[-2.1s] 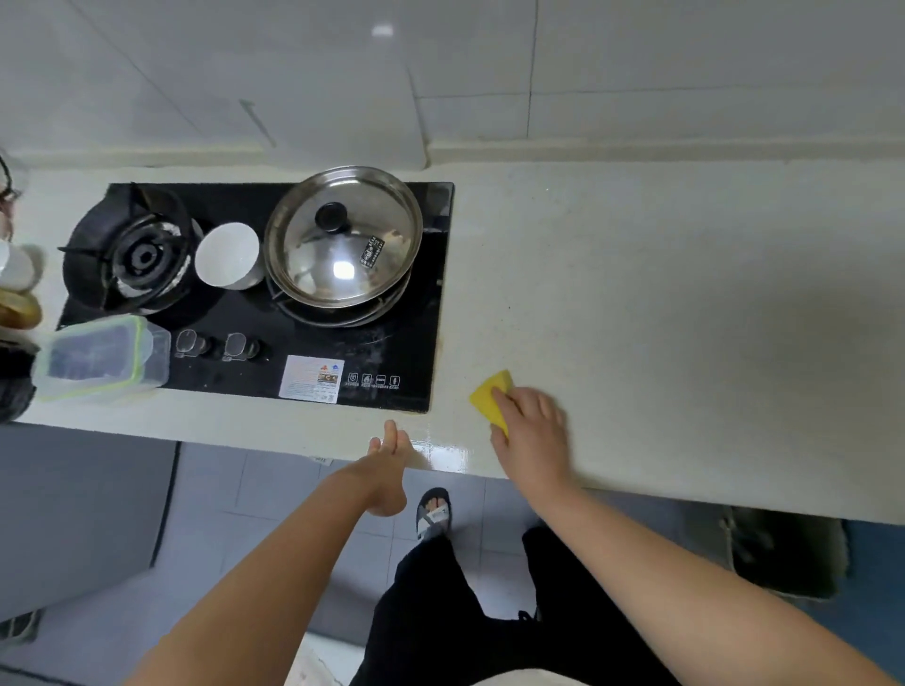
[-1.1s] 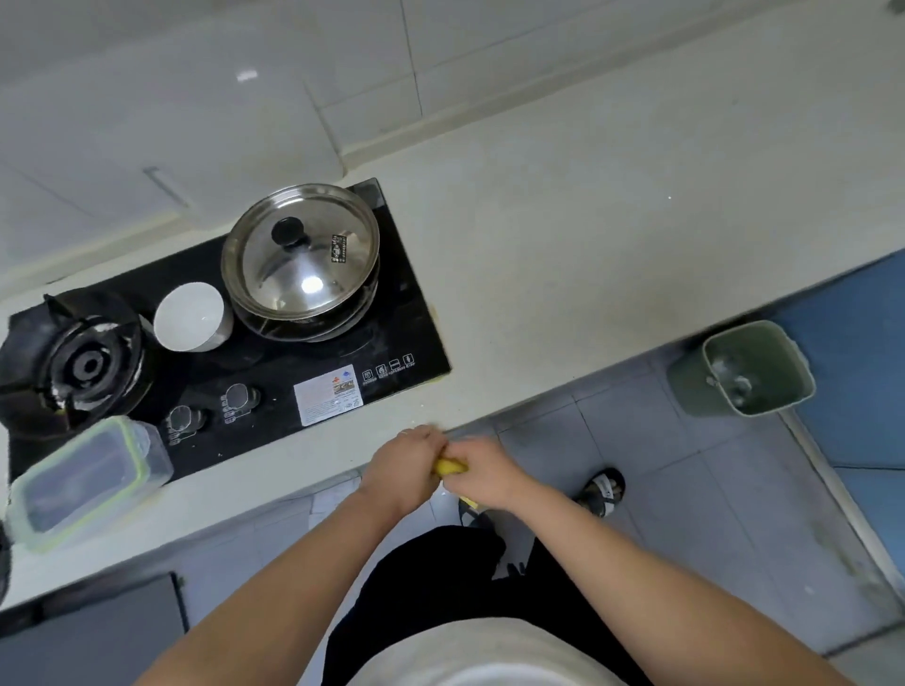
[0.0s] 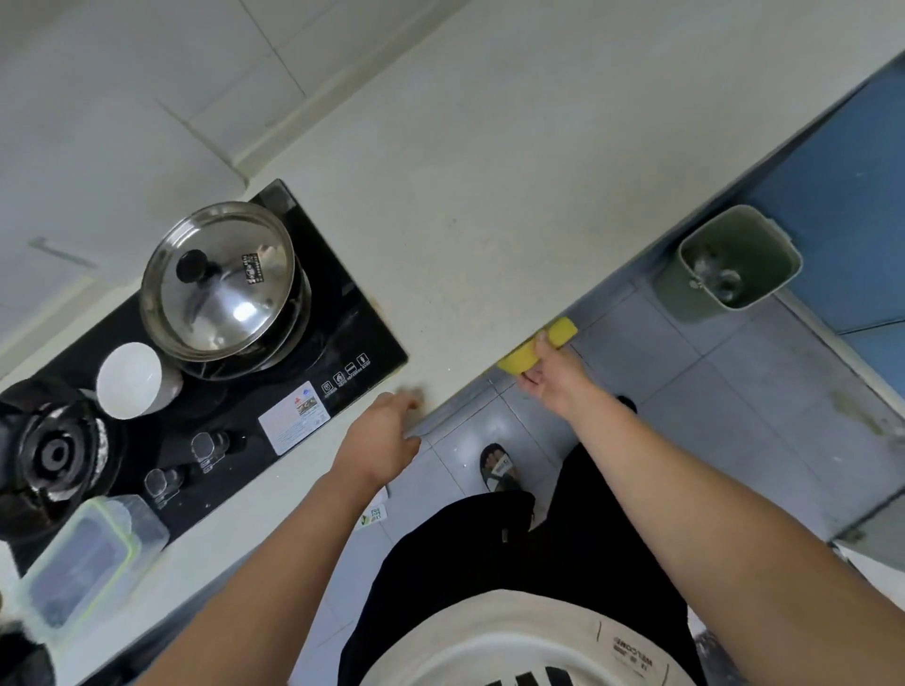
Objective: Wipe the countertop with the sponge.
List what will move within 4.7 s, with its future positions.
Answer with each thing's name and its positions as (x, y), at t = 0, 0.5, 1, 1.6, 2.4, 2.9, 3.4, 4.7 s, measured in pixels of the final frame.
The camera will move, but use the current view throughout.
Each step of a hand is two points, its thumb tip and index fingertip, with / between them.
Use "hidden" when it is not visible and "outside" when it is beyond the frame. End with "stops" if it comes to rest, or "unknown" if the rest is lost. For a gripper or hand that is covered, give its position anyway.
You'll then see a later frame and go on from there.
yellow sponge: (536, 345) (478, 381) (535, 339) (654, 247) (735, 192) (755, 177) (529, 296) (389, 396)
left hand: (412, 442)/(416, 405) (435, 403)/(438, 361) (479, 398)/(498, 346) (563, 339)/(568, 285) (602, 314)/(610, 261) (602, 338)/(589, 333) (510, 372)/(513, 355) (398, 475)/(399, 469)
right hand: (535, 333)/(522, 343) (491, 367)/(472, 374) (545, 335)/(525, 336) (656, 248)/(645, 246) (731, 196)/(724, 190) (762, 189)/(748, 175) (559, 324)/(538, 283) (425, 386)/(377, 375)

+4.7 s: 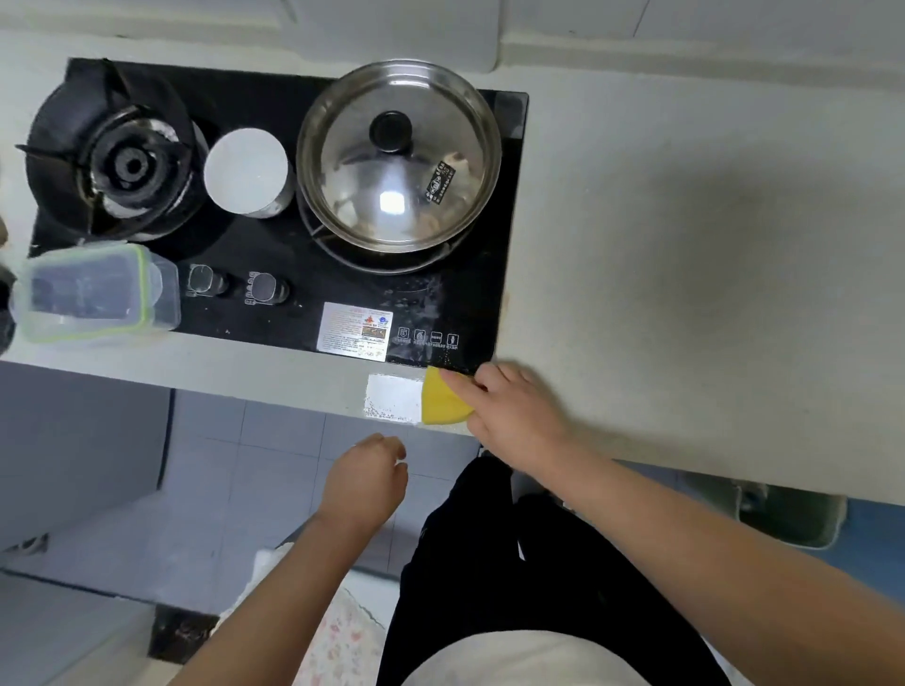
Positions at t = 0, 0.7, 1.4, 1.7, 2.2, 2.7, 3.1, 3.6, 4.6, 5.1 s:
yellow sponge: (447, 397) (443, 395) (454, 398) (546, 369) (531, 355) (503, 418) (515, 394) (519, 384) (523, 397) (507, 408)
left hand: (396, 458)/(399, 449) (363, 474)/(362, 427) (382, 457)/(393, 414) (385, 460)/(398, 419) (380, 456)/(398, 425) (383, 460)/(401, 429) (383, 463)/(400, 431) (393, 460)/(408, 423) (389, 477)/(386, 444) (359, 485)/(377, 428)
right hand: (483, 418)/(453, 372) (486, 421)/(454, 377) (492, 426)/(461, 387) (573, 390)/(556, 359) (552, 378)/(542, 347) (532, 441)/(510, 411) (542, 424)/(525, 389) (545, 428)/(534, 380) (526, 448)/(547, 397) (526, 445)/(521, 400)

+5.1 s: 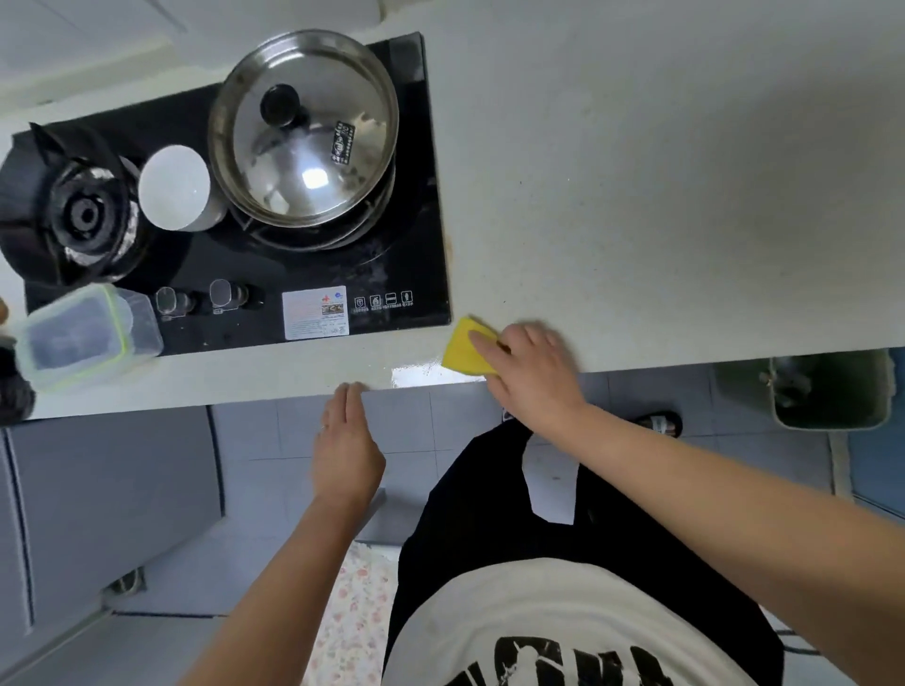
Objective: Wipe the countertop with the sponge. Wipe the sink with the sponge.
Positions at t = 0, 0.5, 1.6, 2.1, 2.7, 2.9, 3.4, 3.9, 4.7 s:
yellow sponge: (472, 348) (573, 411) (710, 366) (870, 352) outside outside outside outside outside
left hand: (353, 453)/(360, 398) (425, 415)/(457, 361) (679, 362)/(739, 332) (760, 369)/(825, 332) (811, 369)/(876, 335) (837, 372)/outside outside outside outside
right hand: (501, 379)/(483, 336) (587, 439)/(588, 395) (719, 364)/(711, 354) (870, 353)/(858, 355) outside outside outside outside outside

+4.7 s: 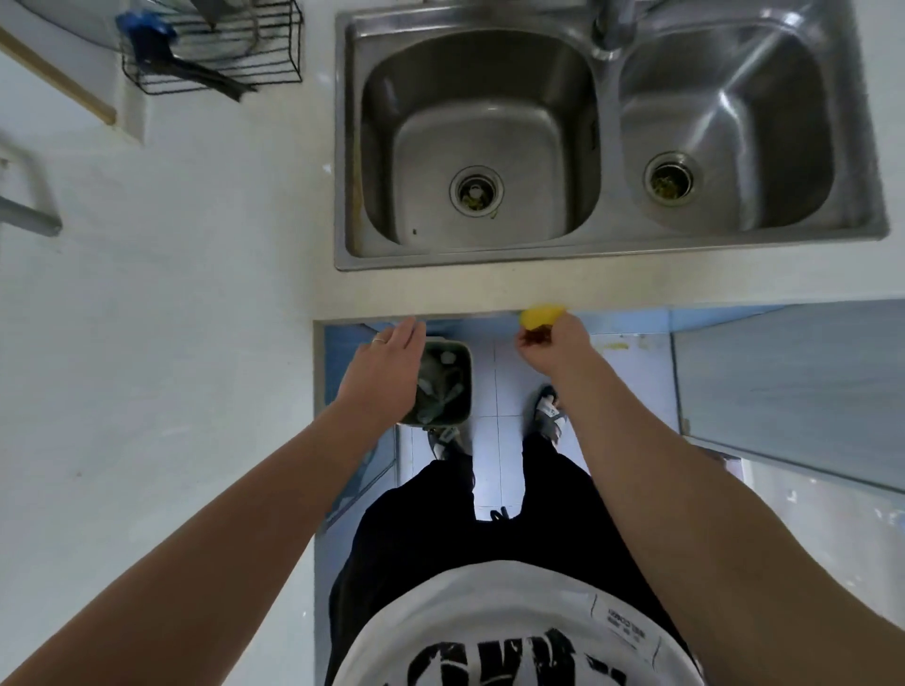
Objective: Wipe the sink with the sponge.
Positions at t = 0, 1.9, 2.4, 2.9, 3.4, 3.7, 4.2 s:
yellow sponge: (542, 317) hidden (862, 291) (509, 165) (367, 137) (372, 208) (364, 158)
left hand: (401, 377)/(418, 324) (429, 349)/(430, 295) (412, 342)/(421, 291) (357, 334)/(354, 293) (341, 353)/(360, 289) stops

